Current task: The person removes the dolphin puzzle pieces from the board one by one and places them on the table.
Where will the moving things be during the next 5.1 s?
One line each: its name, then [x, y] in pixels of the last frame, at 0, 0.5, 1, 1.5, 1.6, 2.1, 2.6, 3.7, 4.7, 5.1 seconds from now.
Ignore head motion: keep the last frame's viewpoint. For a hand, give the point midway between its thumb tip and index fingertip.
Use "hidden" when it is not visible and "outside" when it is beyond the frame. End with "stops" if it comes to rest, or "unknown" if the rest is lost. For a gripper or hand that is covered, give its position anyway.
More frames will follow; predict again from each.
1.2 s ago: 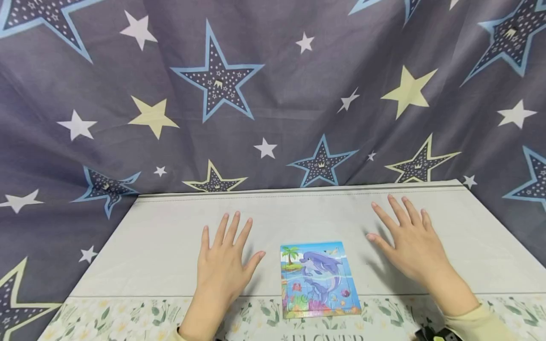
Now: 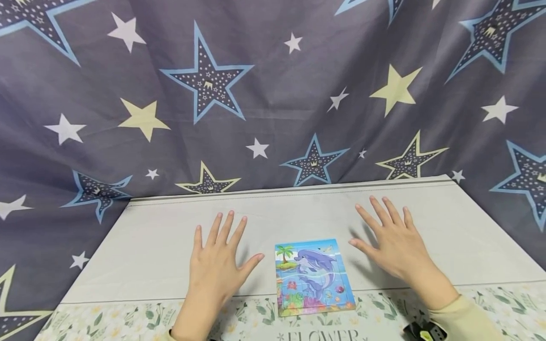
right hand: [347, 221] [336, 226] [320, 227] [300, 228] [296, 230] [286, 235] [281, 242] [284, 258] [284, 253] [283, 253]

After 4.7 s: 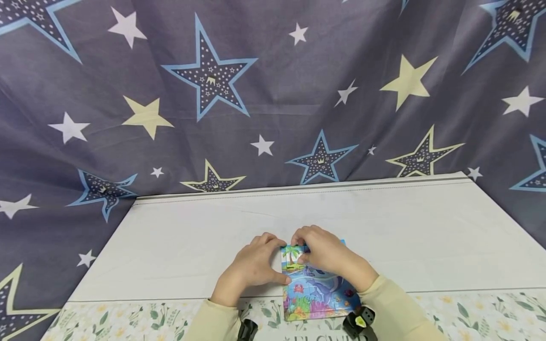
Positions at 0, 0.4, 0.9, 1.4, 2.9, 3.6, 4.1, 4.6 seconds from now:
palm tree puzzle piece: [294, 255] [294, 254] [294, 254] [293, 254] [348, 218] [352, 216] stops
right hand: [290, 254] [288, 253] [288, 253] [290, 247] [341, 210] [346, 213] [346, 214] [340, 211]

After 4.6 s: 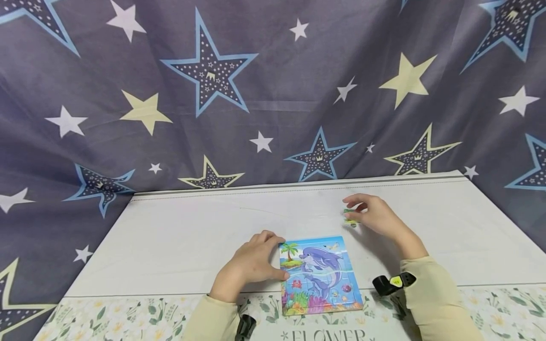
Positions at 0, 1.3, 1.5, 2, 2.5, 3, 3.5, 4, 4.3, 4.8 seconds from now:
right hand: [338, 208] [300, 242] [298, 247] [298, 254] [297, 257] [297, 257] [300, 250] [303, 250] [303, 248] [305, 241]

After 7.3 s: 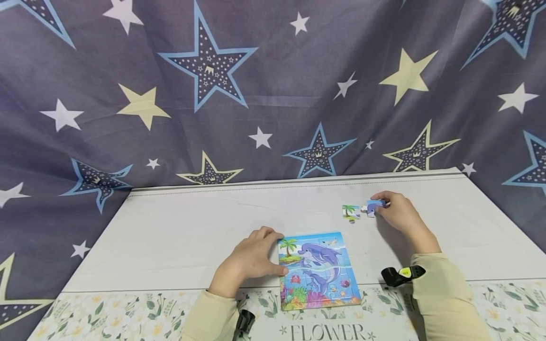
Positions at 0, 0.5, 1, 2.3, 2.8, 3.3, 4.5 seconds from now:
right hand: [367, 203] [367, 205] [367, 203] [338, 211] [327, 231] [322, 246] [320, 247]

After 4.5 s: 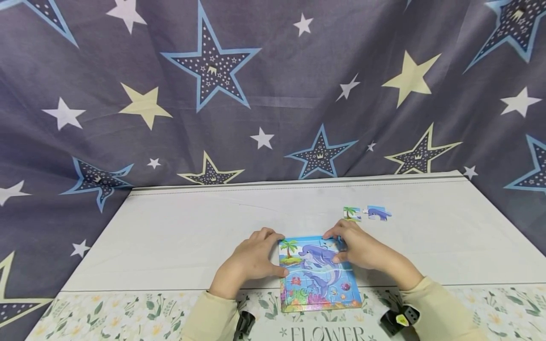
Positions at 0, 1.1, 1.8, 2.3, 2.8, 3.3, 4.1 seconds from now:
dolphin back and sky puzzle piece: [332, 247] [332, 246] [342, 237] [357, 226] [373, 217] [390, 214] [401, 212]
right hand: [321, 248] [323, 241] [336, 230] [352, 218] [369, 210] [385, 205] [397, 206]

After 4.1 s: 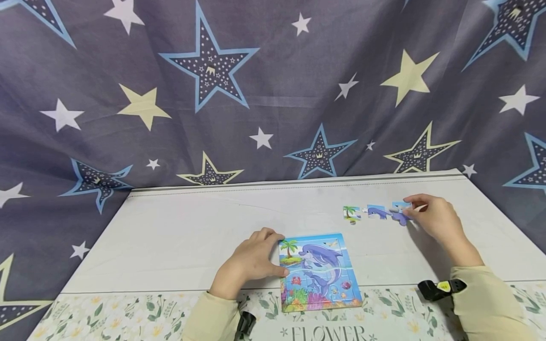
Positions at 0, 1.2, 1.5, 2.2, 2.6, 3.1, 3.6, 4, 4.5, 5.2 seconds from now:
right hand: [397, 204] [386, 205] [370, 204] [325, 226] [306, 245] [295, 266] [293, 270] [293, 270] [294, 266] [295, 263]

